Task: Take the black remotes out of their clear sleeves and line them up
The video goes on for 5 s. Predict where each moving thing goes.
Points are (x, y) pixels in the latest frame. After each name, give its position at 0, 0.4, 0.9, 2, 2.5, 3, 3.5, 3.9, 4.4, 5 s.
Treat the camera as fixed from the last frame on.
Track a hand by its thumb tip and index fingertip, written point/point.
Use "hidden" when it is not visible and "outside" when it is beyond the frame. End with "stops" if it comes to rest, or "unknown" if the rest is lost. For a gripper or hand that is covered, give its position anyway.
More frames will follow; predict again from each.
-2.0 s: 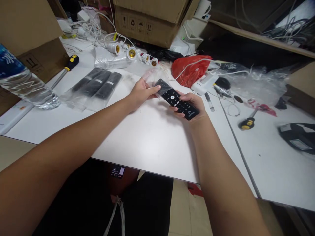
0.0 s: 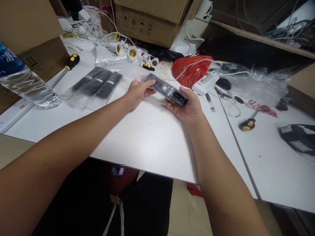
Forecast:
black remote control: (166, 90) (165, 89) (163, 89) (163, 89) (162, 89) (166, 90) (166, 89) (166, 89) (154, 85) (147, 78)
clear plastic sleeve: (155, 84) (156, 84) (157, 86) (158, 87) (158, 87) (162, 88) (168, 91) (172, 91) (163, 89) (155, 83)
left hand: (157, 81)/(153, 81) (157, 78)/(153, 80) (155, 75)/(154, 80) (156, 76)/(157, 82) (156, 76)/(158, 83) (164, 81)/(164, 86) (150, 77)/(153, 80) (154, 78)/(159, 84) (150, 80)/(150, 80) (143, 71)/(143, 72)
right hand: (180, 87)/(176, 91) (178, 86)/(177, 88) (180, 83)/(175, 89) (185, 88)/(182, 96) (184, 87)/(183, 95) unknown

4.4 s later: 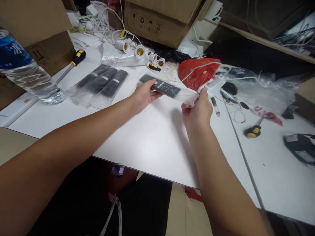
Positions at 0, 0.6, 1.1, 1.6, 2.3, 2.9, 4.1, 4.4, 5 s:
black remote control: (160, 86) (154, 78) (152, 77) (150, 76) (149, 76) (158, 85) (154, 92) (153, 92) (152, 95)
clear plastic sleeve: (169, 90) (162, 84) (159, 82) (155, 82) (154, 83) (160, 90) (157, 98) (156, 98) (155, 99)
left hand: (157, 80)/(157, 81) (150, 71)/(150, 72) (148, 69)/(148, 72) (147, 67)/(147, 71) (147, 68)/(145, 72) (157, 73)/(155, 77) (156, 69)/(155, 77) (156, 73)/(151, 78) (151, 68)/(148, 74)
right hand: (206, 85)/(198, 95) (182, 90)/(183, 90) (181, 90)/(181, 92) (174, 101)/(173, 101) unknown

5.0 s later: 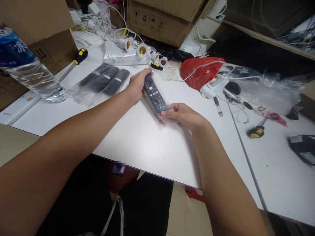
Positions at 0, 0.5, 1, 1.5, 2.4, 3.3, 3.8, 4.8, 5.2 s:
black remote control: (154, 94) (154, 93) (153, 86) (155, 84) (153, 83) (148, 81) (155, 85) (144, 77) (155, 86)
clear plastic sleeve: (157, 98) (156, 98) (157, 94) (158, 92) (157, 91) (153, 92) (158, 95) (149, 89) (160, 96)
left hand: (153, 67)/(150, 73) (147, 66)/(150, 66) (151, 69)/(158, 69) (152, 65)/(159, 69) (154, 68)/(158, 74) (144, 67)/(150, 67) (155, 70)/(162, 69) (140, 64)/(147, 63) (152, 71)/(158, 70)
right hand: (159, 114)/(161, 115) (159, 113)/(162, 114) (158, 109)/(159, 111) (161, 108)/(162, 108) (158, 108)/(159, 107) (165, 100)/(159, 108) (159, 105)/(152, 112) (162, 108)/(154, 114) (175, 94)/(161, 107)

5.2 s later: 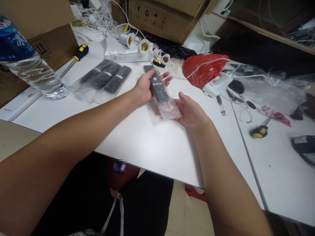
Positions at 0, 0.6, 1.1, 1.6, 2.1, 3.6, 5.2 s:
left hand: (154, 68)/(161, 67) (160, 69)/(165, 71) (160, 69)/(165, 71) (160, 70)/(165, 72) (159, 70)/(164, 71) (159, 69)/(165, 75) (151, 64)/(148, 66)
right hand: (178, 92)/(163, 105) (166, 105)/(166, 108) stops

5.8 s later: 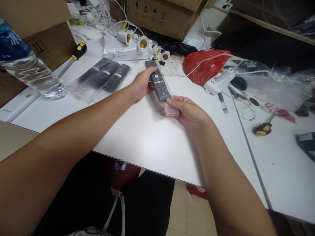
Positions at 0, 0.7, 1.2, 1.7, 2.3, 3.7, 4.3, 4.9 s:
black remote control: (158, 81) (158, 81) (158, 81) (145, 80) (133, 80) (154, 90) (157, 84) (158, 87)
clear plastic sleeve: (161, 89) (161, 89) (161, 89) (143, 91) (127, 93) (149, 97) (159, 93) (161, 95)
left hand: (159, 66)/(159, 71) (162, 68)/(159, 73) (164, 72)/(161, 75) unknown
right hand: (166, 100)/(164, 102) (164, 101)/(163, 102) (164, 101)/(163, 102) (167, 100)/(161, 102) (167, 101)/(161, 103) (170, 93)/(163, 99) (164, 97)/(163, 99) (165, 100)/(163, 101)

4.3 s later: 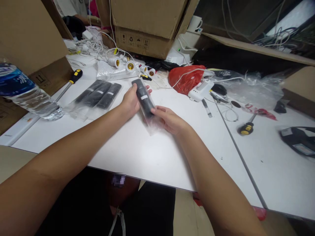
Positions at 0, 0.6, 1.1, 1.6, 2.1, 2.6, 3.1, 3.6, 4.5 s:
black remote control: (144, 98) (145, 101) (146, 99) (147, 101) (147, 102) (148, 105) (149, 105) (151, 106) (174, 102)
clear plastic sleeve: (147, 106) (148, 107) (148, 104) (149, 106) (149, 106) (147, 103) (145, 100) (144, 95) (129, 82)
left hand: (135, 82)/(144, 81) (134, 78)/(143, 84) (133, 71)/(138, 83) (134, 76)/(137, 87) (137, 75)/(139, 84) (137, 78)/(134, 84) (140, 76)/(141, 82) (141, 74)/(142, 84) (112, 73)/(119, 74)
right hand: (150, 110)/(150, 111) (152, 112)/(150, 113) (153, 114)/(149, 113) (153, 114)/(150, 114) (152, 117)/(151, 117) (152, 115)/(150, 116) (153, 116)/(150, 113) (152, 115)/(151, 113) (166, 106)/(172, 104)

